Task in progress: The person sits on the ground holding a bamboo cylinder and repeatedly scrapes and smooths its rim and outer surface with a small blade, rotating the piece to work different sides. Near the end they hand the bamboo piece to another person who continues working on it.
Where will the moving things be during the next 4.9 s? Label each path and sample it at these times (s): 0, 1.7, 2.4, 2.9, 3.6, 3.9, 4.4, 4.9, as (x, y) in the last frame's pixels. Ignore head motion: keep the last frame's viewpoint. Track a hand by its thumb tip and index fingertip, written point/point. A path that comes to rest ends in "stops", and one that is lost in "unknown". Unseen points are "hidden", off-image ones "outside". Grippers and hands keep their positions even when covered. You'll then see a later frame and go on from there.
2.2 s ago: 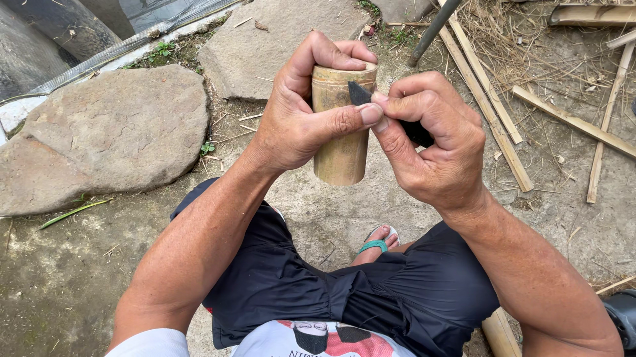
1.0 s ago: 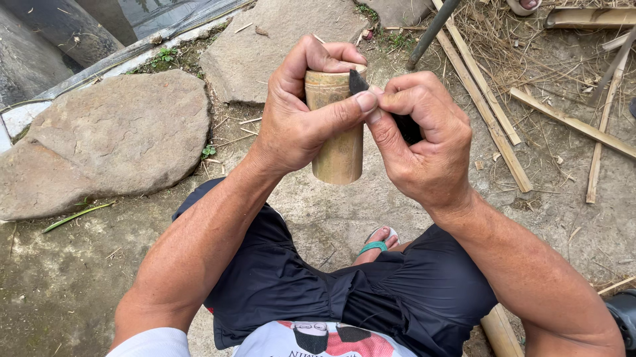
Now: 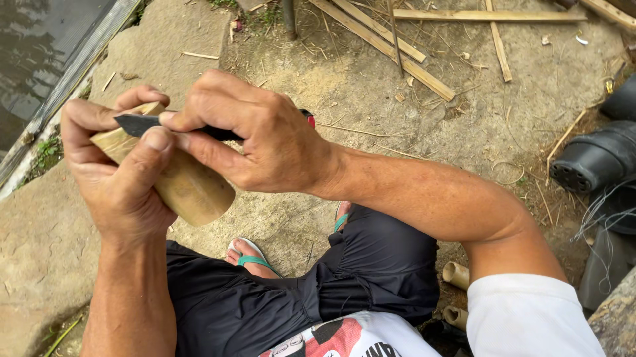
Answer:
short bamboo cylinder: (167, 167) hidden (304, 26) (343, 17) (343, 31) (324, 24) (279, 38) (255, 35)
small black knife with red-tipped handle: (204, 130) (218, 101) (345, 11) (384, 19) (380, 24) (362, 21) (330, 43) (314, 40)
left hand: (160, 134)/(117, 126) (36, 114)/(89, 103) (274, 20)/(299, 28) outside/(338, 3) outside/(335, 22) outside/(326, 18) (237, 7)/(268, 22) (207, 12)/(237, 13)
right hand: (181, 143)/(175, 128) (75, 158)/(112, 123) outside outside (301, 4)/outside outside outside/(274, 5) outside

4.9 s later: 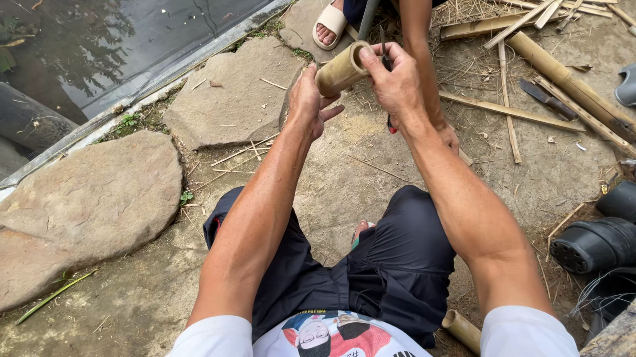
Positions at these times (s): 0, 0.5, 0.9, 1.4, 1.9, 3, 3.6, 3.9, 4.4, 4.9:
short bamboo cylinder: (343, 69) (345, 72) (327, 83) (333, 88) (333, 94) (324, 105) (315, 110) (310, 110) (311, 104) (320, 98)
small black knife with red-tipped handle: (389, 79) (392, 74) (380, 84) (382, 68) (374, 86) (369, 99) (357, 96) (353, 94) (353, 95) (376, 86)
left hand: (314, 48)/(328, 56) (315, 51)/(333, 56) (304, 56)/(325, 59) (329, 61)/(316, 39) (329, 74)/(317, 24) (343, 98)/(321, 64) (327, 93)/(305, 65) (319, 91)/(298, 73) (321, 88)/(300, 54) (321, 80)/(301, 32)
right hand: (348, 24)/(350, 36) (363, 56)/(365, 59) (350, 79)/(350, 71) (374, 63)/(363, 47) (355, 83)/(360, 39) (344, 100)/(344, 62) (335, 93)/(336, 60) (331, 92)/(330, 61) (330, 94)/(339, 45) (359, 80)/(376, 64)

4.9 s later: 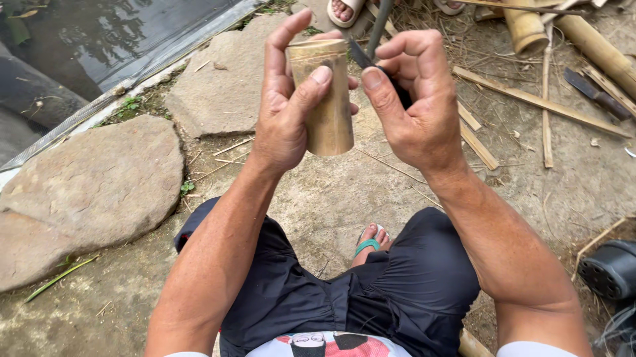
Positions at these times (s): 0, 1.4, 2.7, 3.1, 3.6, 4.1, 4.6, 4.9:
short bamboo cylinder: (323, 96) (325, 115) (319, 112) (316, 119) (313, 120) (314, 116) (308, 121) (311, 116)
small black knife with red-tipped handle: (390, 84) (380, 107) (371, 104) (369, 110) (365, 111) (368, 112) (361, 114) (363, 107)
left hand: (323, 76)/(303, 15) (350, 107)/(328, 70) (339, 97)/(314, 73) (339, 105)/(314, 76) (333, 102)/(309, 80) (336, 107)/(307, 75) (331, 107)/(299, 79) (332, 97)/(302, 74)
right hand: (369, 77)/(391, 58) (348, 108)/(354, 66) (341, 105)/(345, 57) (338, 110)/(343, 67) (335, 109)/(338, 70) (335, 113)/(339, 62) (331, 113)/(332, 72) (335, 103)/(334, 61)

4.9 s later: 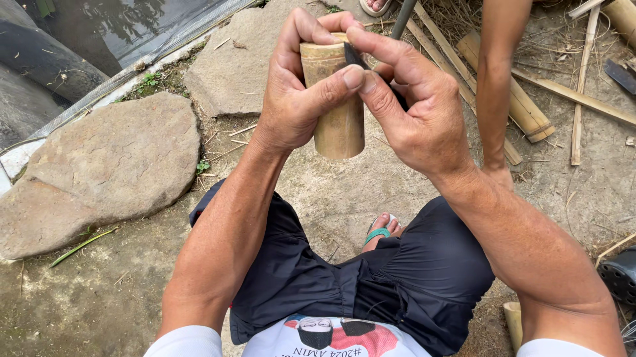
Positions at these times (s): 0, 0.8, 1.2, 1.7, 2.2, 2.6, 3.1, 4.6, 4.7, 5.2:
short bamboo cylinder: (334, 96) (342, 82) (334, 85) (343, 82) (343, 83) (338, 87) (337, 82) (339, 81) (338, 85) (341, 58)
small black knife with red-tipped handle: (389, 88) (399, 93) (393, 90) (397, 90) (396, 92) (391, 92) (390, 83) (391, 90) (390, 90) (413, 74)
left hand: (357, 77)/(327, 51) (343, 88)/(332, 16) (356, 81)/(321, 47) (368, 87)/(339, 42) (367, 89)/(336, 42) (359, 82)/(324, 46) (358, 72)/(321, 36) (358, 73)/(333, 23) (358, 72)/(331, 21) (332, 57)/(310, 4)
right hand: (359, 83)/(362, 37) (365, 89)/(387, 82) (364, 90)/(382, 91) (371, 88)/(386, 91) (369, 91)/(385, 97) (362, 89)/(380, 96) (364, 79)/(381, 91) (363, 82)/(383, 94) (363, 84)/(383, 96) (361, 88)/(395, 28)

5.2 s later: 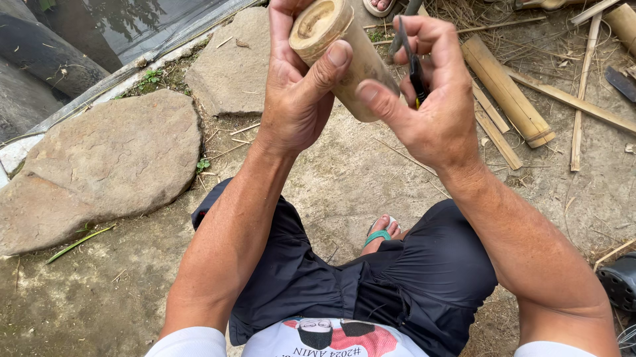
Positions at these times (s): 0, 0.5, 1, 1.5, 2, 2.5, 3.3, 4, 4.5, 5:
short bamboo cylinder: (346, 60) (365, 40) (361, 29) (370, 30) (376, 32) (372, 31) (376, 38) (376, 39) (370, 37) (373, 44)
small black knife with red-tipped handle: (417, 77) (433, 61) (411, 79) (404, 88) (405, 91) (402, 93) (406, 95) stops
left hand: (338, 59)/(316, 5) (361, 70)/(328, 4) (358, 68)/(318, 3) (372, 99)/(340, 19) (372, 81)/(350, 26) (373, 80)/(350, 33) (371, 82)/(346, 20) (374, 84)/(352, 28) (376, 82)/(352, 36) (378, 84)/(356, 37)
right hand: (365, 91)/(400, 31) (387, 70)/(419, 1) (385, 75)/(396, 58) (381, 83)/(384, 72) (375, 85)/(383, 81) (371, 79)/(386, 83) (373, 86)/(386, 85) stops

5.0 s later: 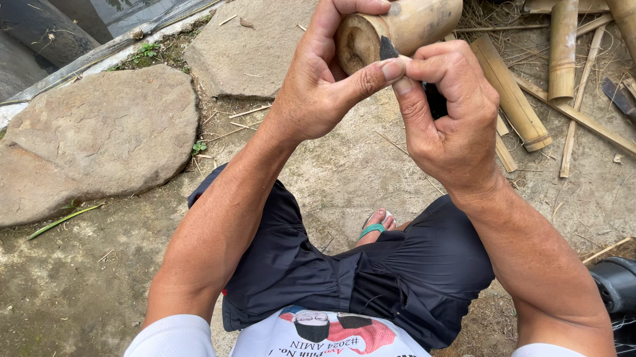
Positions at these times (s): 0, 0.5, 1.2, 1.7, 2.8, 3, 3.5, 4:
short bamboo cylinder: (397, 30) (400, 33) (401, 28) (402, 29) (407, 27) (410, 25) (411, 26) (410, 20)
small black knife with red-tipped handle: (426, 89) (430, 87) (428, 90) (431, 90) (430, 90) (433, 89) (435, 81) (432, 70)
left hand: (398, 72)/(380, 20) (396, 72)/(382, 20) (399, 75)/(385, 14) (405, 71)/(392, 11) (401, 85)/(388, 17) (402, 80)/(390, 20) (405, 70)/(393, 20) (395, 50)/outside
right hand: (393, 73)/(410, 77) (397, 70)/(411, 71) (399, 77)/(409, 74) (401, 75)/(414, 75) (402, 81)/(413, 80) (400, 77)/(412, 75) (410, 67)/(419, 59) (424, 66)/(432, 43)

